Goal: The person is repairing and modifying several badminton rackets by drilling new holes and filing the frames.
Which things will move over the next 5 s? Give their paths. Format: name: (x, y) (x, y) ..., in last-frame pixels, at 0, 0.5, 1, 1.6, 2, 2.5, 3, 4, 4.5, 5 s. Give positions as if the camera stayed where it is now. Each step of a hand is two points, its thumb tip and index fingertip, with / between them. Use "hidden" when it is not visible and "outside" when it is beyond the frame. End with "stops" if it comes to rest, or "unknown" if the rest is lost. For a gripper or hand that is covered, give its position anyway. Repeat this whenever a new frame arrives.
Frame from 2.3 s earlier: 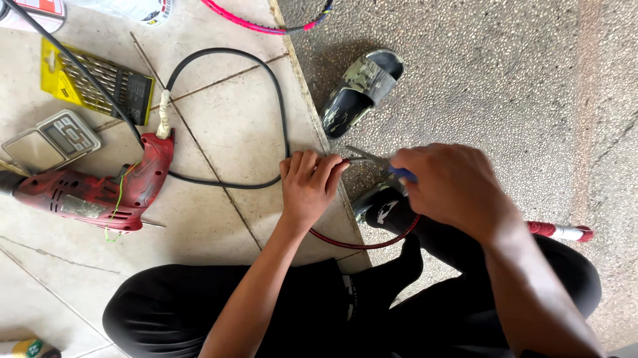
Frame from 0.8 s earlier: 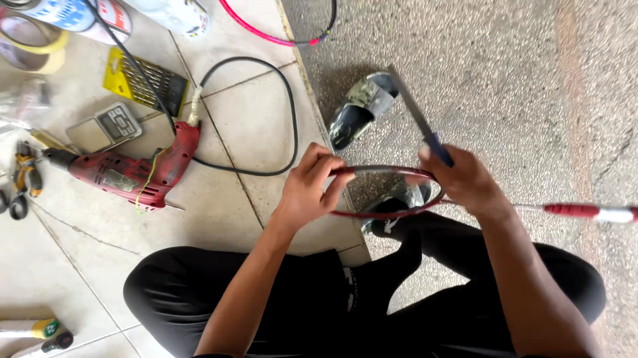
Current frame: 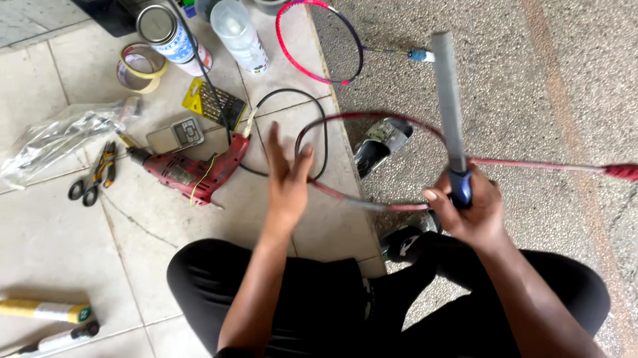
dark red badminton racket: (449, 161) (414, 110) (418, 98) (416, 99) stops
metal file with blue handle: (451, 121) (427, 164) (386, 161) (350, 175) (350, 161) (349, 178) (351, 160) (354, 167) (355, 159) (354, 175)
left hand: (312, 149)/(290, 134) (312, 135)/(330, 146) (319, 158)/(319, 179) (320, 172)/(314, 187) (325, 173)/(317, 188) (325, 173)/(317, 188) (329, 179)/(316, 190) (322, 182)/(310, 192) (316, 179)/(307, 190) (314, 177)/(307, 189)
right hand: (422, 186)/(436, 191) (440, 210)/(442, 199) (396, 187)/(391, 170) (369, 199)/(355, 179) (369, 192)/(355, 173) (367, 199)/(355, 191) (368, 190)/(354, 171) (373, 193)/(359, 172) (372, 185)/(360, 168) (371, 194)/(359, 176)

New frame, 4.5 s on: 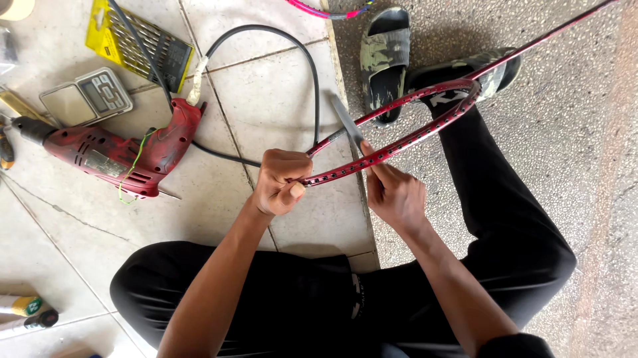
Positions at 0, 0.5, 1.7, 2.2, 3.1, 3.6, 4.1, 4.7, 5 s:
dark red badminton racket: (469, 79) (466, 76) (465, 124) (462, 127) (447, 39) (432, 29) (437, 37) (461, 55) (465, 62)
metal file with blue handle: (357, 137) (354, 159) (349, 152) (350, 135) (352, 157) (349, 145) (349, 134) (347, 138) (346, 140)
left hand: (302, 188)/(289, 188) (299, 183)/(290, 186) (345, 239)/(315, 219) (347, 241)/(320, 221) (282, 157)/(281, 179) (261, 140)/(270, 168) (271, 146)/(275, 170) (287, 167)/(290, 184) (296, 179)/(303, 183)
right hand: (376, 173)/(362, 151) (373, 187)/(360, 162) (367, 184)/(355, 158) (368, 171)/(356, 145) (371, 180)/(356, 157) (370, 182)/(353, 155) (367, 175)/(353, 150) (365, 179)/(352, 153) (365, 183)/(351, 158)

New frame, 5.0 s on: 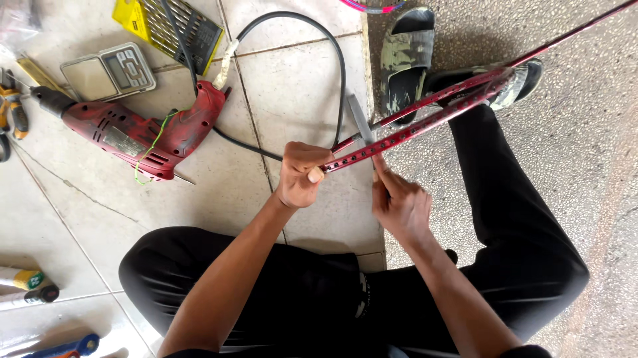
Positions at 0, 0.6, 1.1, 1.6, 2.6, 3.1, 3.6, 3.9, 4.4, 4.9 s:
dark red badminton racket: (506, 68) (505, 83) (508, 76) (501, 59) (444, 11) (466, 25) (482, 42) (499, 55) (511, 78) (499, 129)
metal file with blue handle: (368, 137) (370, 143) (372, 134) (373, 157) (369, 151) (370, 143) (370, 133) (372, 138) (372, 156) (375, 136)
left hand: (319, 173)/(322, 178) (330, 185)/(318, 187) (323, 180)/(315, 182) (306, 157)/(306, 172) (266, 108)/(285, 144) (278, 119)/(292, 152) (296, 133)/(299, 161) (311, 147)/(308, 172) (330, 171)/(334, 177) (352, 206)/(322, 197)
right hand: (383, 183)/(372, 156) (386, 188)/(372, 163) (392, 181)/(377, 152) (391, 194)/(377, 164) (386, 180)/(375, 154) (386, 180)/(372, 153) (386, 172)/(375, 147) (386, 174)/(377, 149) (390, 191)/(379, 165) (381, 178)/(376, 153)

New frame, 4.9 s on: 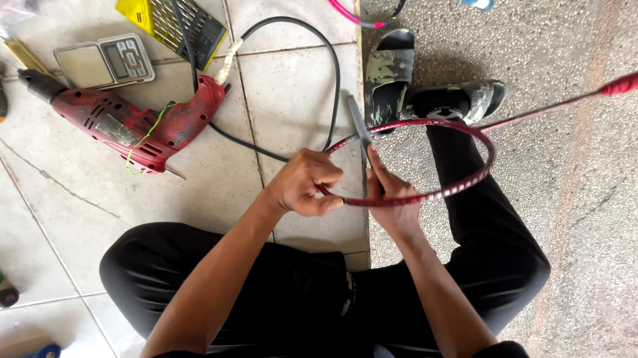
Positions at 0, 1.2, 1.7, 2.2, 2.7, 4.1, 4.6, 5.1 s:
dark red badminton racket: (478, 130) (594, 328) (557, 345) (451, 203) (463, 164) (439, 116) (417, 85) outside
pink and navy badminton racket: (380, 24) (380, 24) (380, 24) (380, 24) (380, 24) (380, 24) (434, 91) (416, 170)
metal file with blue handle: (365, 138) outside outside (533, 129) (564, 92) (574, 62) (541, 21) outside
left hand: (347, 200)/(317, 192) outside outside (364, 239)/(304, 235) (401, 189)/(376, 172) (253, 16)/outside (256, 47)/(272, 24) (270, 153)/(289, 184)
right hand: (370, 179)/(366, 154) (517, 318)/(530, 300) outside/(511, 326) (456, 202)/(448, 188) (533, 138)/(497, 144) (516, 131)/(550, 147) (471, 95)/(498, 113) (424, 3)/(435, 27)

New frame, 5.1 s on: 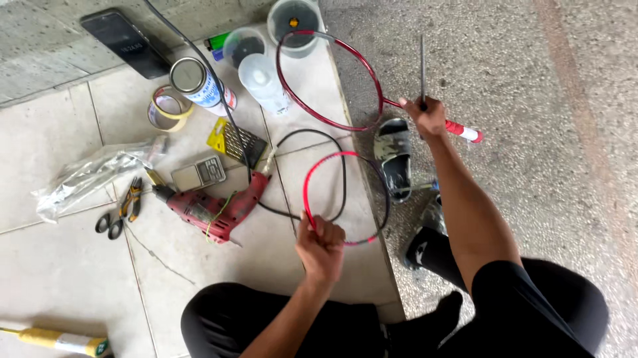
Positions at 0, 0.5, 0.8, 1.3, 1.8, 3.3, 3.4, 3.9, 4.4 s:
pink and navy badminton racket: (387, 194) (394, 179) (409, 165) (463, 146) (434, 136) (439, 155) (440, 153) (439, 144) (437, 143)
metal file with blue handle: (423, 78) (417, 80) (441, 85) (452, 108) (402, 199) (374, 200) (374, 189) (372, 196) (376, 201)
left hand: (302, 212)/(318, 233) (304, 206)/(311, 234) (289, 190)/(300, 218) (309, 187)/(313, 200) (335, 191)/(325, 215) (340, 211)/(326, 219) (340, 212)/(325, 219) (328, 199)/(325, 213) (329, 200)/(328, 212)
right hand: (402, 100)/(416, 112) (402, 102)/(415, 102) (415, 109)/(432, 124) (427, 155)/(450, 140) (419, 233)/(417, 232) (386, 226)/(375, 204) (386, 221)/(375, 197) (387, 223)/(376, 200) (389, 228)/(378, 204)

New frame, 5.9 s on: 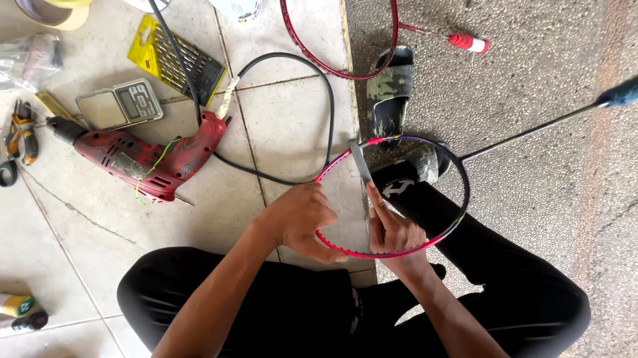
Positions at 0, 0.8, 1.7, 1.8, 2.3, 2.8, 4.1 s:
pink and navy badminton racket: (461, 159) (455, 161) (499, 122) (490, 131) (468, 206) (436, 235) (434, 234)
metal file with blue handle: (365, 174) (370, 161) (485, 178) (508, 190) (549, 193) (436, 142) (403, 182)
left hand: (345, 266)/(308, 227) (345, 261)/(308, 228) (288, 122)/(298, 156) (298, 124)/(303, 128) (380, 253)/(381, 253) (370, 173)/(364, 169) (375, 172)/(371, 171)
right hand: (378, 207)/(368, 179) (378, 200)/(371, 171) (415, 180)/(428, 208) (419, 195)/(437, 220) (473, 200)/(457, 232) (462, 179)/(467, 156) (419, 196)/(426, 194)

